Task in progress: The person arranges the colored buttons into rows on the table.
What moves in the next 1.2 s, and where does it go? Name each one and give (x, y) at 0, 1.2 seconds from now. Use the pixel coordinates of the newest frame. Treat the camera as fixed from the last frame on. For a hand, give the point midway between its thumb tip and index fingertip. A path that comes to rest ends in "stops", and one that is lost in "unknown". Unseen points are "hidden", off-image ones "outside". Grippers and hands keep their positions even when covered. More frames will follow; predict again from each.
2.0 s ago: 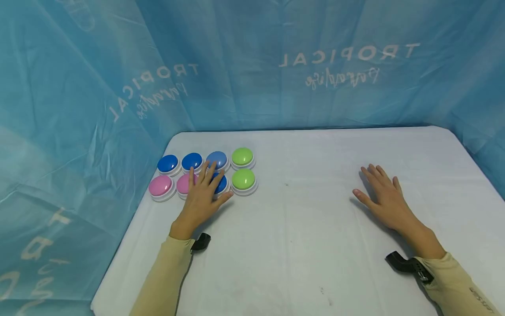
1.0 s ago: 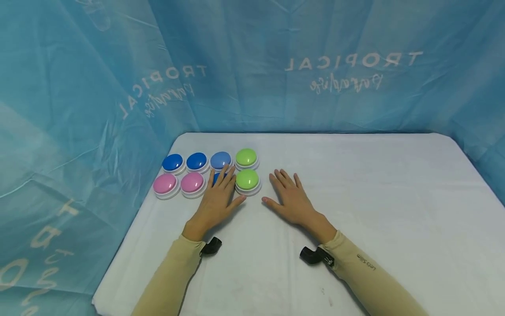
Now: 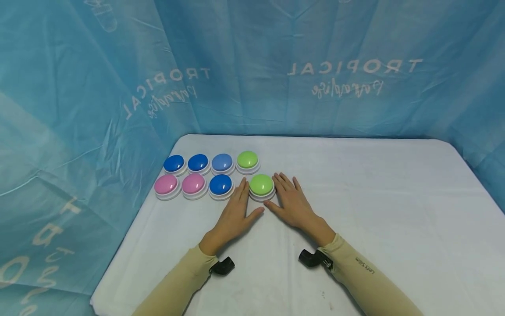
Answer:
green push button: (262, 186) (309, 186)
left hand: (256, 195) (306, 205)
right hand: (270, 189) (315, 189)

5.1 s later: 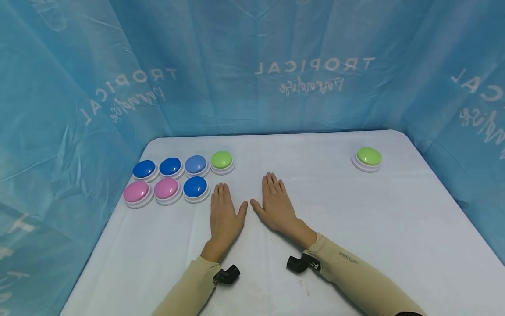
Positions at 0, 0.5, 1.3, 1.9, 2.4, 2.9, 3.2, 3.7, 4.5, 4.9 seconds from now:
green push button: (222, 161) (222, 161) (222, 161) (224, 164) (243, 169) (274, 170) (290, 168) (309, 164) (316, 161) (316, 161)
left hand: (236, 194) (228, 183) (222, 169) (224, 174) (241, 180) (268, 184) (285, 182) (306, 179) (312, 174) (309, 179)
right hand: (260, 188) (244, 177) (228, 165) (230, 169) (251, 176) (283, 177) (298, 173) (316, 170) (322, 167) (324, 175)

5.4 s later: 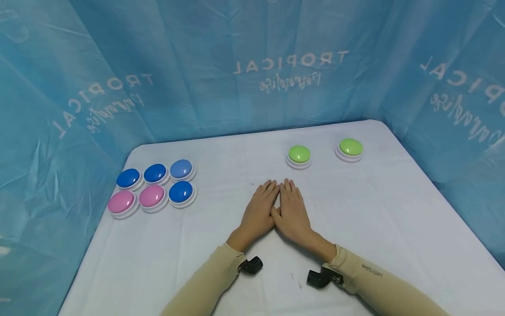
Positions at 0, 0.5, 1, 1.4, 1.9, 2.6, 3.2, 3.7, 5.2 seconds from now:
dark blue push button: (181, 193) (181, 193) (181, 193) (181, 193) (181, 193) (203, 192) (244, 174) (249, 165) (250, 163)
left hand: (281, 196) (253, 209) (221, 221) (187, 222) (177, 210) (203, 213) (244, 195) (250, 184) (221, 199)
right hand: (279, 194) (249, 205) (223, 208) (207, 205) (196, 199) (214, 198) (253, 182) (258, 174) (235, 195)

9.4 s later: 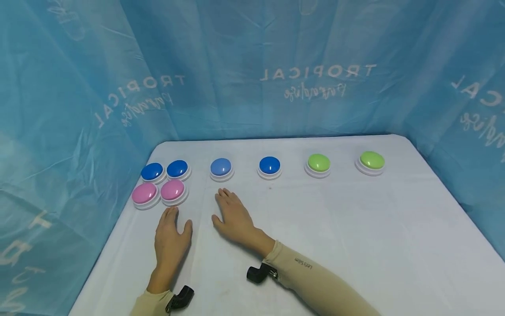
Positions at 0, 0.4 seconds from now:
left hand: (183, 215) (171, 206)
right hand: (216, 205) (193, 196)

